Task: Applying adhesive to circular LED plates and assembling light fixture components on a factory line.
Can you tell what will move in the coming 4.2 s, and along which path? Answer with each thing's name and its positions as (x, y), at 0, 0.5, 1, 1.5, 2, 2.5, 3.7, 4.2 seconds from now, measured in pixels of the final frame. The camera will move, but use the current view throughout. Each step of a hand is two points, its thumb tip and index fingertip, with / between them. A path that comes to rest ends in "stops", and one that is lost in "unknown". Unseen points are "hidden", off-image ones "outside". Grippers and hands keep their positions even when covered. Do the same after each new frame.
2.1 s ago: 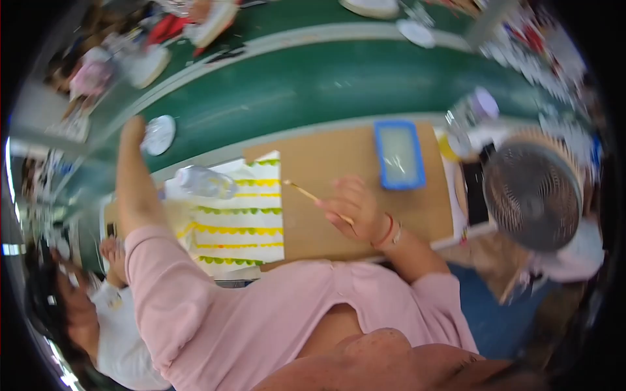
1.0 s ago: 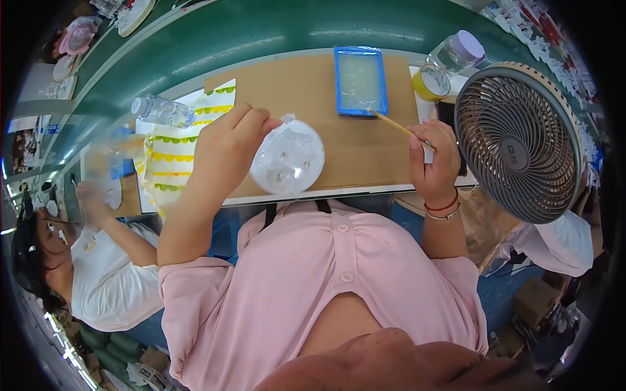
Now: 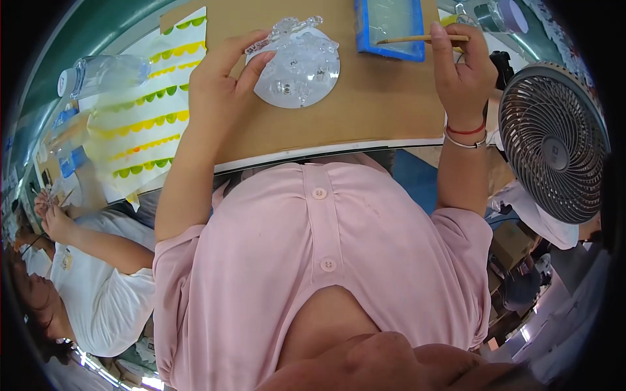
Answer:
wooden glue stick: (421, 39) (433, 46) (432, 45) (419, 44) (431, 48) (425, 97) (347, 96) (335, 101)
left hand: (267, 55)/(266, 35) (265, 74)/(255, 45) (273, 71)/(264, 44) (275, 73)/(261, 42) (271, 73)/(262, 49) (267, 68)/(264, 49) (276, 60)/(277, 49) (275, 61)/(276, 50)
right hand: (435, 31)/(443, 32) (446, 36)/(452, 40) (446, 34)/(450, 38) (433, 37)/(440, 35) (452, 45)/(457, 44) (475, 111)/(475, 105) (357, 97)/(366, 97) (342, 111)/(352, 107)

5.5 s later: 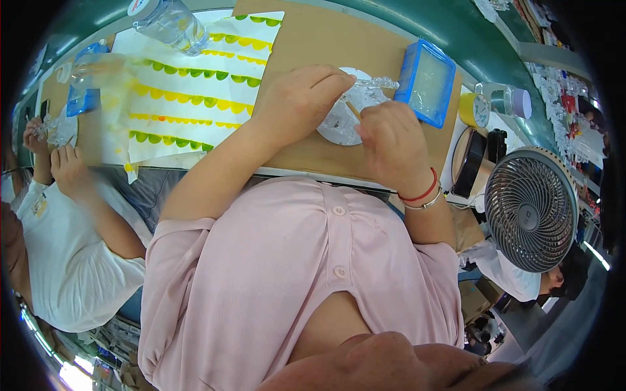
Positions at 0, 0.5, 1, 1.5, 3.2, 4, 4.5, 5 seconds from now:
wooden glue stick: (356, 113) (377, 100) (388, 123) (408, 122) (421, 139) (413, 158) (403, 164) (407, 159)
right hand: (361, 128)/(364, 124) (382, 100)/(387, 98) (391, 132)/(400, 134) (416, 118)/(422, 118) (425, 142)/(430, 143) (416, 163)/(423, 164) (409, 169)/(415, 169) (412, 165)/(419, 165)

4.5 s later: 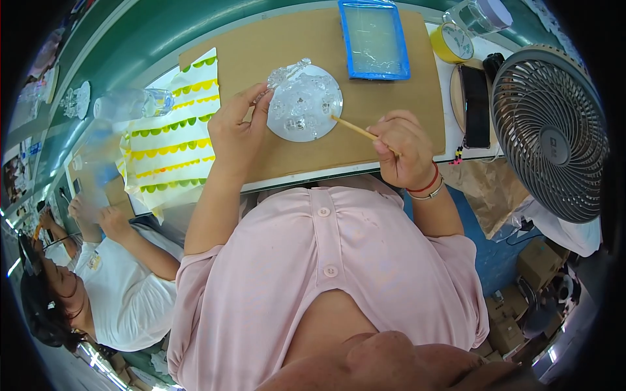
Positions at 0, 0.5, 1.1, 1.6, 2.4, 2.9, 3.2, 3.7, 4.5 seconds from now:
wooden glue stick: (366, 134) (372, 127) (369, 124) (369, 119) (370, 133) (428, 87) (400, 70) (407, 74) (372, 115)
clear ornament on round white plate: (77, 101) (77, 101) (77, 101) (77, 101) (77, 101) (77, 101) (131, 35) (156, 19) (199, 72)
left hand: (268, 96)/(264, 85) (267, 99)/(262, 91) (277, 101)/(259, 60) (283, 124)/(282, 67) (303, 132)/(283, 79) (135, 1)/(113, 7) (132, 7)/(106, 28) outside/(125, 1) (243, 105)/(239, 55)
right hand: (376, 137)/(380, 135) (381, 131)/(388, 129) (383, 129)/(387, 130) (380, 123)/(384, 123) (388, 139)/(389, 137) (451, 91)/(455, 88) (412, 66)/(420, 65) (422, 72)/(431, 72) (384, 109)/(390, 107)

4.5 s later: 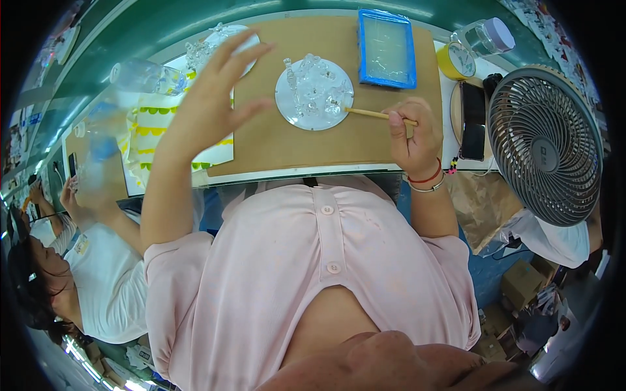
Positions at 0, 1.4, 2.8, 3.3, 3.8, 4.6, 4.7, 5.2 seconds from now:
wooden glue stick: (379, 115) (372, 136) (423, 96) (365, 126) (384, 113) (365, 127) (365, 127) (375, 115)
clear ornament on round white plate: (314, 94) (319, 98) (312, 98) (309, 100) (309, 100) (308, 106) stops
left hand: (260, 92)/(267, 43) (331, 129)/(310, 85) (294, 120)/(290, 82) (298, 128)/(290, 87) (291, 124)/(287, 84) (287, 126)/(292, 102) (287, 124)/(293, 106) (292, 128)/(296, 119)
right hand: (392, 111)/(397, 110) (388, 134)/(391, 135) (445, 99)/(448, 100) (376, 122)/(383, 122) (393, 111)/(399, 112) (377, 131)/(380, 132) (377, 131)/(380, 132) (386, 116)/(392, 117)

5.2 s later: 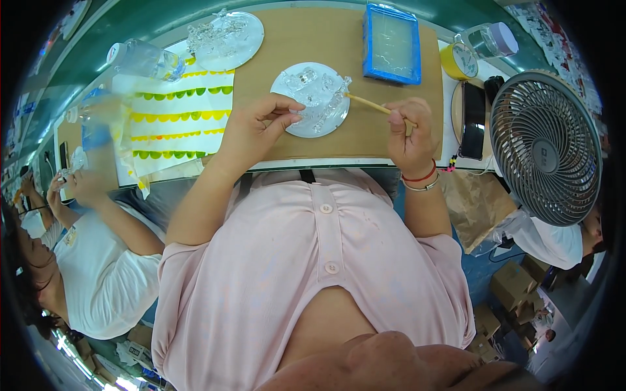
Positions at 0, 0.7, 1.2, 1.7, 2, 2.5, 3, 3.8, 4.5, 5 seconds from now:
wooden glue stick: (380, 109) (367, 133) (377, 140) (382, 139) (394, 107) (433, 145) (431, 142) (439, 101) (410, 73) (395, 132)
clear ornament on round white plate: (311, 100) (318, 98) (319, 99) (321, 104) (335, 96) outside outside outside stops
clear ornament on round white plate: (227, 41) (227, 41) (227, 41) (227, 41) (227, 41) (227, 41) (227, 41) (252, 77) (289, 99) (281, 99)
left hand: (294, 118)/(299, 109) (312, 119)/(315, 109) (317, 119)/(319, 111) (318, 122)/(316, 111) (315, 118)/(315, 109) (296, 2)/(292, 3) outside (239, 41)/(246, 32) (277, 71)/(272, 59) (263, 80)/(258, 61)
right hand: (391, 111)/(398, 112) (372, 137)/(378, 136) (387, 145)/(394, 145) (393, 139)/(396, 139) (405, 113)/(407, 113) (444, 162)/(452, 163) (442, 171)/(450, 163) (454, 115)/(458, 113) (426, 72)/(434, 75) (422, 140)/(426, 138)

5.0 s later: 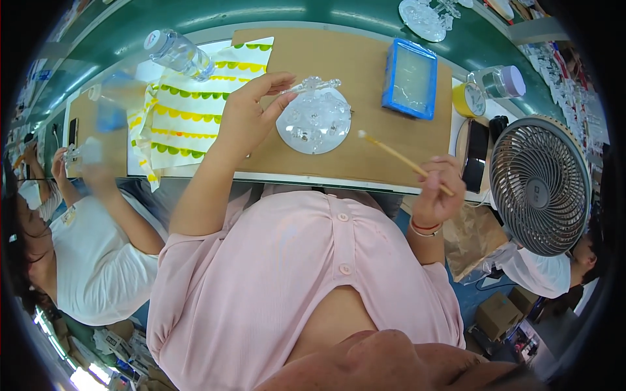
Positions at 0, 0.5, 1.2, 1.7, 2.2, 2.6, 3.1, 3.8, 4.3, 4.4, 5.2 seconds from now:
wooden glue stick: (407, 161) (346, 144) (334, 135) (314, 137) (305, 126) (325, 107) (349, 127) (375, 111) (383, 136) (385, 132) (433, 117)
clear ornament on round white plate: (314, 118) (312, 117) (302, 118) (297, 119) (298, 120) (295, 121) (297, 119) (306, 117) (311, 117) (314, 116) (322, 117)
left hand: (294, 96)/(291, 77) (293, 98)/(297, 85) (296, 98)/(300, 87) (298, 98)/(302, 89) (298, 98)/(303, 89) (298, 98)/(303, 88) (302, 96)/(305, 86) (302, 98)/(306, 85) (301, 98)/(304, 86) (299, 96)/(301, 86) (297, 97)/(297, 87)
right hand: (430, 171)/(434, 170) (354, 153)/(356, 152) (348, 140)/(352, 138) (326, 158)/(324, 159) (321, 143)/(310, 141) (331, 114)/(332, 111) (358, 133)/(363, 132) (389, 109)/(390, 107) (398, 140)/(399, 135) (397, 139)/(399, 135) (445, 124)/(447, 121)

